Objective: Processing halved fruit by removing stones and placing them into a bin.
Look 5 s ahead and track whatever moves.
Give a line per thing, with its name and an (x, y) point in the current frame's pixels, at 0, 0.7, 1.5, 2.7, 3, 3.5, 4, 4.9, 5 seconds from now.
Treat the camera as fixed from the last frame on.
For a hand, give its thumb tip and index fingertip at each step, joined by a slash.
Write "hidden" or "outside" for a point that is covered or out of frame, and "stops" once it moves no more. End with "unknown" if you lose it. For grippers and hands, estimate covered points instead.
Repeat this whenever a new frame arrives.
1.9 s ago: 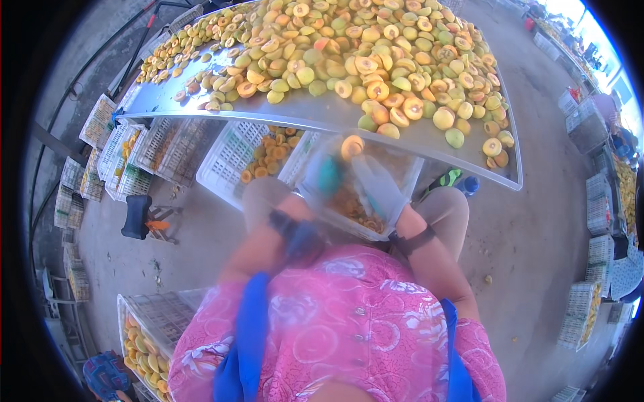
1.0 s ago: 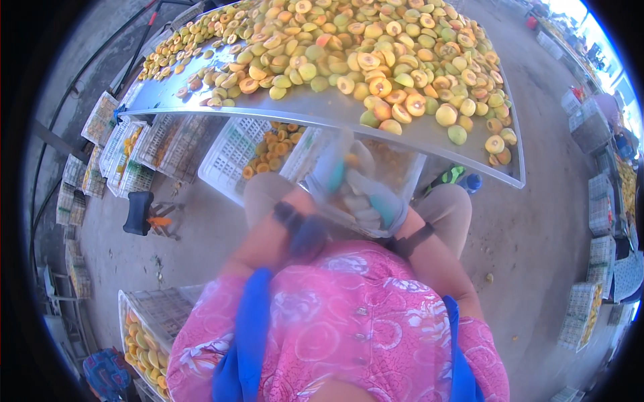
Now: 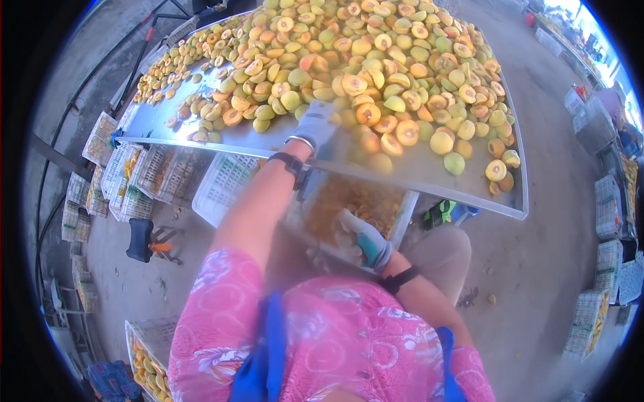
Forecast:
small metal pitting tool: (341, 212) hidden hidden hidden hidden hidden hidden (363, 215) (363, 214)
yellow peach half: (340, 117) (324, 168) (335, 192) (333, 207) (336, 205) (326, 223) (324, 214) hidden hidden
left hand: (334, 123)/(337, 105) (327, 163)/(338, 160) (326, 178)/(340, 174) (322, 173)/(345, 187) (327, 175)/(345, 188) (328, 187)/(341, 211) (311, 185)/(324, 205) (377, 154)/(393, 136) (380, 155)/(400, 140)
right hand: (346, 216)/(339, 230) (347, 202)/(345, 212) (347, 202)/(340, 205) (338, 220)/(330, 227) (331, 219)/(326, 224) (330, 232)/(329, 248) (332, 230)/(331, 250) (365, 212)/(356, 227) (368, 214)/(358, 230)

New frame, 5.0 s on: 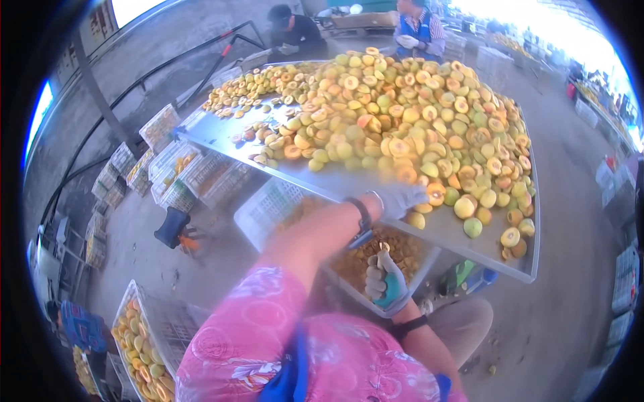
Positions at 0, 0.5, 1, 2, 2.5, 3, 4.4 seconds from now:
small metal pitting tool: (383, 250) (383, 247) (392, 240) hidden hidden hidden hidden
orange-blushed peach half: hidden hidden (386, 186) (377, 230) (376, 237) (374, 242) hidden
left hand: (410, 209)/(429, 198) (409, 205)/(425, 184) (391, 183)/(392, 184) (368, 219)/(381, 222) (372, 211)/(388, 224) (374, 214)/(386, 239) (381, 201)/(391, 198)
right hand: (388, 252)/(376, 262) (387, 246)/(374, 259) (392, 244)/(386, 263) (376, 241)/(366, 251) (372, 246)/(364, 250) (376, 255)/(370, 271) (396, 239)/(385, 250)

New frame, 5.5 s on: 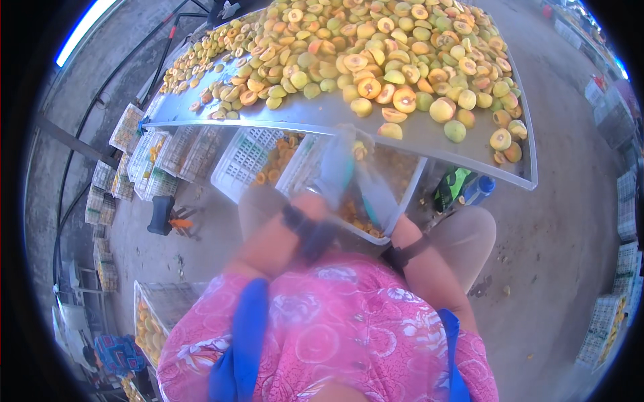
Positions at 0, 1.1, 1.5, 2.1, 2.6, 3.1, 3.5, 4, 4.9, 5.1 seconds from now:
small metal pitting tool: hidden hidden hidden (345, 172) (356, 165) (376, 158) (369, 150) (359, 151) hidden hidden
green-skinned peach half: (359, 150) (340, 172) (331, 174) hidden hidden hidden hidden hidden hidden hidden
yellow peach half: (361, 107) (361, 107) (361, 107) (361, 107) (361, 107) (361, 102) (363, 106) (348, 140) (349, 153) (345, 162)
left hand: (347, 128)/(362, 139) (344, 138)/(359, 149) (338, 144)/(347, 162) (286, 120)/(282, 116) (356, 131)/(354, 120) (366, 111)/(364, 92) (363, 106)/(365, 99) (349, 142)/(355, 129) (335, 125)/(355, 144) (341, 129)/(352, 156)
right hand: (359, 165)/(350, 171) (344, 180)/(339, 199) (341, 178)/(334, 196) (350, 173)/(342, 186) (362, 168)/(351, 178) (380, 159)/(368, 172) (372, 156)/(357, 169) (359, 158)/(353, 168) (347, 168)/(340, 178) (348, 174)/(341, 190)

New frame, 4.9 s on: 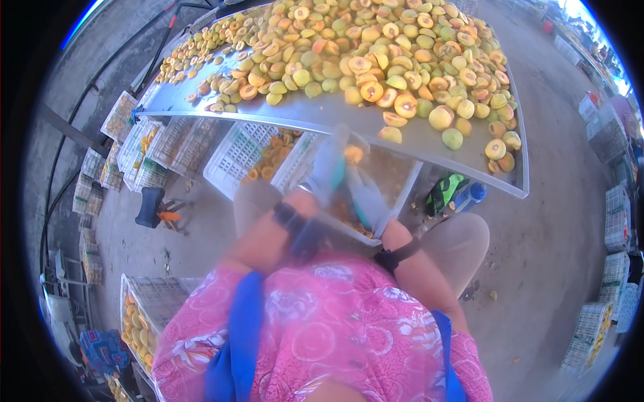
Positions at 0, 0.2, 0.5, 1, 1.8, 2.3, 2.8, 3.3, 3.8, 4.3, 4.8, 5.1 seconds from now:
small metal pitting tool: hidden hidden hidden (337, 182) (368, 164) hidden hidden hidden hidden hidden hidden hidden
yellow peach half: (353, 154) (348, 162) (339, 164) hidden hidden hidden hidden hidden hidden hidden hidden hidden
pale yellow peach half: (390, 135) (390, 135) (390, 135) (390, 135) (360, 121) (355, 150) (356, 154) (356, 159) (350, 172) (343, 181) (334, 178) (328, 177)
left hand: (341, 126)/(358, 145) (347, 130)/(355, 157) (347, 141)/(358, 163) (291, 112)/(291, 114) (359, 119)/(366, 117) (342, 140)/(359, 137) (344, 136)/(359, 140) (345, 133)/(359, 146) (358, 149)/(360, 172) (354, 160)/(352, 181) (338, 152)/(345, 176) (332, 154)/(342, 176)
right hand: (350, 168)/(341, 178) (350, 175)/(342, 190) (349, 176)/(344, 195) (341, 187)/(337, 205) (367, 168)/(359, 179) (358, 164)/(352, 170) (356, 167)/(347, 177) (353, 171)/(346, 176) (348, 184)/(340, 194) (340, 185)/(336, 201) (332, 185)/(329, 202) (327, 187)/(325, 205)

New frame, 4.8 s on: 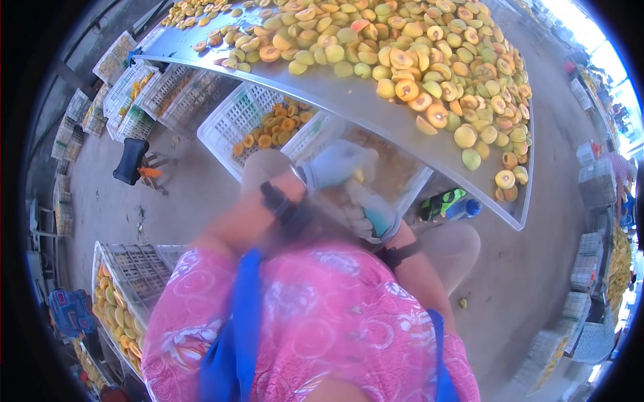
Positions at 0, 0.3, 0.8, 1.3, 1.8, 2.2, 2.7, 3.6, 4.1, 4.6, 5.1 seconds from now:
small metal pitting tool: hidden hidden (348, 166) (363, 165) (386, 161) (387, 152) hidden hidden hidden hidden hidden
pale yellow peach half: (358, 175) (350, 172) (316, 139) hidden hidden hidden hidden hidden hidden hidden hidden
yellow peach half: (385, 88) (385, 88) (385, 88) (385, 91) (386, 104) (371, 135) (369, 149) (362, 146) (365, 151) (363, 157) (360, 160)
left hand: (371, 150)/(369, 174) (364, 151)/(366, 174) (301, 115)/(319, 122) (386, 107)/(386, 86) (382, 116)/(377, 88) (377, 140)/(384, 131) (368, 144)/(378, 147) (351, 137)/(371, 137) (362, 138)/(374, 140) (358, 126)/(374, 152) (355, 130)/(370, 152)
right hand: (354, 181)/(347, 198) (350, 183)/(345, 202) (359, 173)/(355, 193) (366, 170)/(354, 185) (389, 166)/(375, 179) (386, 158)/(371, 171) (364, 168)/(360, 171) (369, 168)/(360, 175) (365, 166)/(358, 170) (362, 173)/(354, 187) (366, 179)/(358, 200)

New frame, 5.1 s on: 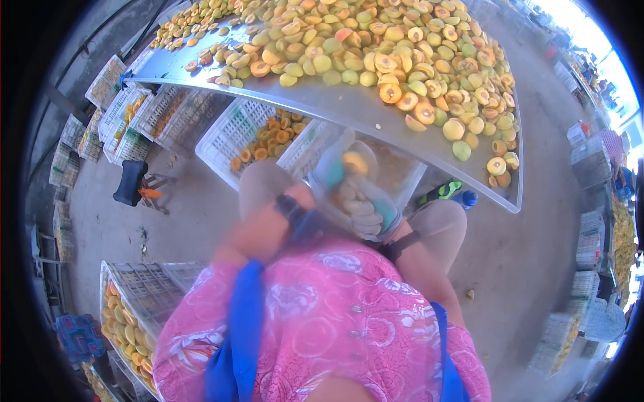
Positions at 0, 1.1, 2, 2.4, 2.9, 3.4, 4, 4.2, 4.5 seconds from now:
small metal pitting tool: hidden (371, 165) hidden hidden hidden hidden hidden hidden (346, 172)
orange peach half: (390, 92) (386, 97) (371, 152) (366, 156) (366, 161) (366, 156) (361, 163) (358, 165) (336, 150)
left hand: (347, 134)/(363, 153) (386, 104)/(369, 81) (357, 140)/(370, 140) (355, 137)/(371, 141) (360, 137)/(372, 153) (358, 144)/(370, 144) (352, 134)/(369, 152) (352, 134)/(365, 155) (324, 124)/(344, 137)
right hand: (362, 178)/(357, 198) (376, 168)/(364, 185) (371, 163)/(359, 171) (366, 167)/(359, 174) (359, 178)/(356, 178) (368, 167)/(362, 169) (357, 177)/(350, 190) (359, 178)/(351, 194) (357, 174)/(360, 202)

